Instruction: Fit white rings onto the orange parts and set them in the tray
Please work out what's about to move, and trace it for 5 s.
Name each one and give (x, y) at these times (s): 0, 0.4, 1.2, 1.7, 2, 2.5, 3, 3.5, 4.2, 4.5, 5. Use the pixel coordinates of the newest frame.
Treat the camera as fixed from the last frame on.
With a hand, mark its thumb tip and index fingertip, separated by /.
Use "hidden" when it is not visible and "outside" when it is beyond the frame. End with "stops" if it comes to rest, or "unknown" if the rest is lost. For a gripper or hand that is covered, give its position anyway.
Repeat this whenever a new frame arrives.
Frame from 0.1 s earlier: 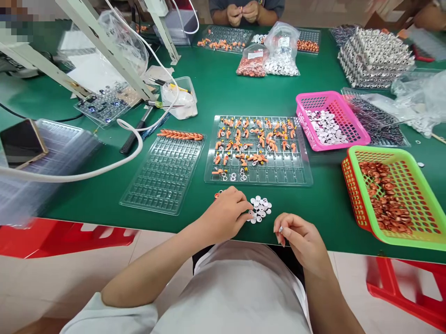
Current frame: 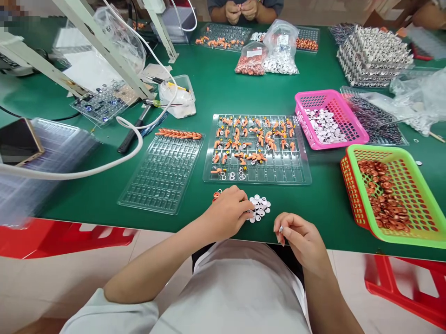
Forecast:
curved orange part with wired metal piece: (282, 232) (280, 233) (270, 238) (272, 226) (269, 224) (267, 225) (265, 226) stops
white round ring disc: hidden hidden (265, 215) (264, 222) (265, 224) (265, 225) (263, 226) stops
left hand: (252, 214)/(253, 214) (250, 210)/(251, 215) (263, 219)/(270, 219) (263, 226)/(269, 221) (264, 227)/(272, 225) (263, 226)/(272, 224) (261, 226)/(270, 227) (259, 226)/(271, 228) (264, 228)/(268, 225) (262, 229)/(268, 227) (264, 230)/(271, 230)
right hand: (281, 225)/(283, 234) (280, 226)/(282, 235) (276, 238)/(272, 245) (277, 227)/(277, 234) (273, 224)/(274, 232) (272, 225)/(274, 233) (270, 226)/(272, 234) (267, 225)/(269, 232) (271, 226)/(275, 234) stops

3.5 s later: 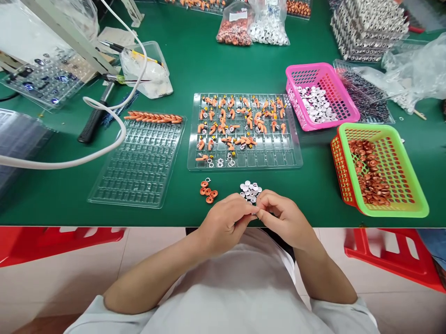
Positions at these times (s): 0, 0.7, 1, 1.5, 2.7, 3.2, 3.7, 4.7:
curved orange part with wired metal piece: (257, 211) (258, 211) (257, 213) (257, 215) (258, 209) (257, 210) (259, 209) (266, 207)
left hand: (251, 212)/(263, 214) (255, 214)/(259, 210) (254, 215)/(260, 213) (256, 216)/(263, 216) (255, 211)/(259, 211) (252, 211)/(258, 213) (257, 210)/(259, 211) (262, 206)/(260, 206)
right hand: (259, 211)/(261, 218) (263, 212)/(267, 219) (261, 211)/(265, 219) (261, 213)/(265, 221) (262, 214)/(263, 218) (260, 215)/(262, 221) (263, 209)/(266, 218) (267, 213)/(262, 204)

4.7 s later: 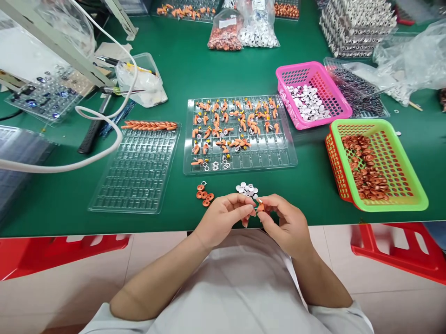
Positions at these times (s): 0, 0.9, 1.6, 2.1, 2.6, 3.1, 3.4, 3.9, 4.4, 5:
curved orange part with wired metal piece: (260, 208) (263, 207) (257, 215) (255, 217) (258, 210) (260, 209) (273, 215) (270, 209) (267, 208) (252, 218)
white round ring disc: (253, 212) (258, 212) (255, 216) (252, 218) (258, 211) (258, 210) (273, 216) (270, 209) (267, 206) (252, 219)
round orange cap: (200, 187) (200, 187) (200, 187) (200, 187) (200, 187) (200, 187) (200, 187) (200, 187) (198, 188) (219, 195)
left hand: (256, 207)/(255, 207) (257, 210)/(259, 208) (255, 221)/(263, 216) (253, 222)/(261, 220) (255, 212)/(256, 207) (253, 214)/(256, 197) (240, 214)/(248, 202) (190, 190)/(194, 187) (199, 185)/(199, 190) (254, 194)/(260, 190)
right hand: (262, 213)/(256, 205) (264, 211)/(259, 204) (260, 216)/(259, 218) (256, 218)/(259, 221) (263, 214)/(253, 207) (265, 212)/(255, 206) (276, 219)/(270, 216) (271, 210)/(268, 214) (269, 208)/(267, 214) (257, 221)/(249, 216)

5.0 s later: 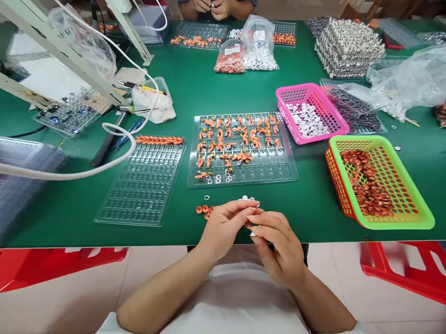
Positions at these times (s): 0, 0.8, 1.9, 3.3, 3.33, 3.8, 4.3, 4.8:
curved orange part with wired metal piece: (253, 234) (268, 226) (261, 225) (262, 221) (262, 222) (263, 222) (260, 222) (256, 223)
white round ring disc: (253, 235) (270, 222) (259, 225) (253, 223) (252, 223) (254, 225) (252, 225) (249, 228)
round orange cap: (221, 209) (257, 223) (253, 225) (251, 225) (251, 225) (253, 227) (252, 228) (249, 230)
left hand: (255, 208)/(261, 205) (261, 228)/(260, 218) (260, 228)/(267, 224) (256, 224)/(257, 219) (255, 224)/(257, 219) (256, 227)/(258, 222) (251, 228)/(255, 229) (246, 231)/(252, 230)
right hand: (258, 237)/(250, 232) (273, 224)/(266, 225) (263, 224)/(264, 228) (260, 226)/(257, 216) (261, 226)/(258, 216) (262, 225)/(259, 214) (259, 223)/(256, 215) (255, 227)/(252, 219)

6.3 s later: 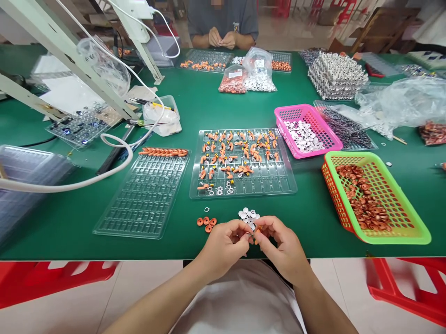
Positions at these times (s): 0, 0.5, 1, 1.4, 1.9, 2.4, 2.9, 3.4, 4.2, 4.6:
curved orange part with wired metal piece: (257, 232) (265, 232) (258, 239) (252, 250) (250, 253) (250, 262) (253, 250) (255, 251) (260, 250) (262, 250)
round orange cap: (251, 239) (254, 235) (254, 239) (252, 241) (252, 245) (251, 256) (252, 240) (254, 238) (254, 240) (251, 235)
left hand: (251, 238)/(254, 235) (257, 239)/(259, 231) (253, 242)/(262, 234) (253, 244)/(264, 238) (252, 249)/(264, 241) (250, 258)/(264, 257) (252, 244)/(258, 237) (252, 241)/(257, 233) (253, 242)/(262, 236) (249, 238)/(258, 232)
right hand: (258, 234)/(254, 227) (264, 232)/(261, 227) (264, 237)/(258, 241) (262, 242)/(256, 248) (259, 247)/(255, 255) (257, 257)/(257, 268) (258, 241)/(258, 252) (263, 237)/(260, 247) stops

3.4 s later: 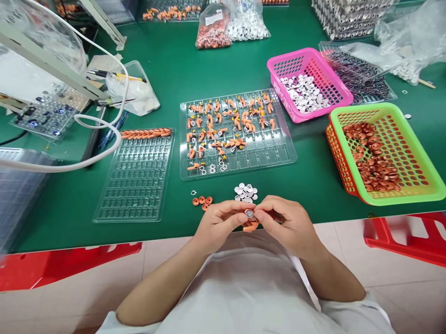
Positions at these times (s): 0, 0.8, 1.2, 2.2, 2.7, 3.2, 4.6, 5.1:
curved orange part with wired metal piece: (251, 225) (256, 225) (259, 224) (258, 221) (258, 222) (253, 218) (248, 227) (247, 234)
round orange cap: (249, 213) (249, 215) (246, 211) (248, 210) (248, 211) (247, 212) (248, 217) (247, 224)
left hand: (247, 217)/(252, 208) (248, 217)/(257, 211) (244, 213)/(253, 207) (247, 215)/(253, 206) (248, 215)/(255, 208) (247, 215)/(254, 209) (246, 220)/(258, 211) (248, 225)/(258, 220)
right hand: (258, 212)/(256, 221) (255, 214)/(255, 219) (255, 212)/(259, 219) (253, 209)/(256, 218) (253, 210)/(257, 218) (254, 211)/(256, 218) (253, 216)/(250, 225) (252, 224)/(248, 232)

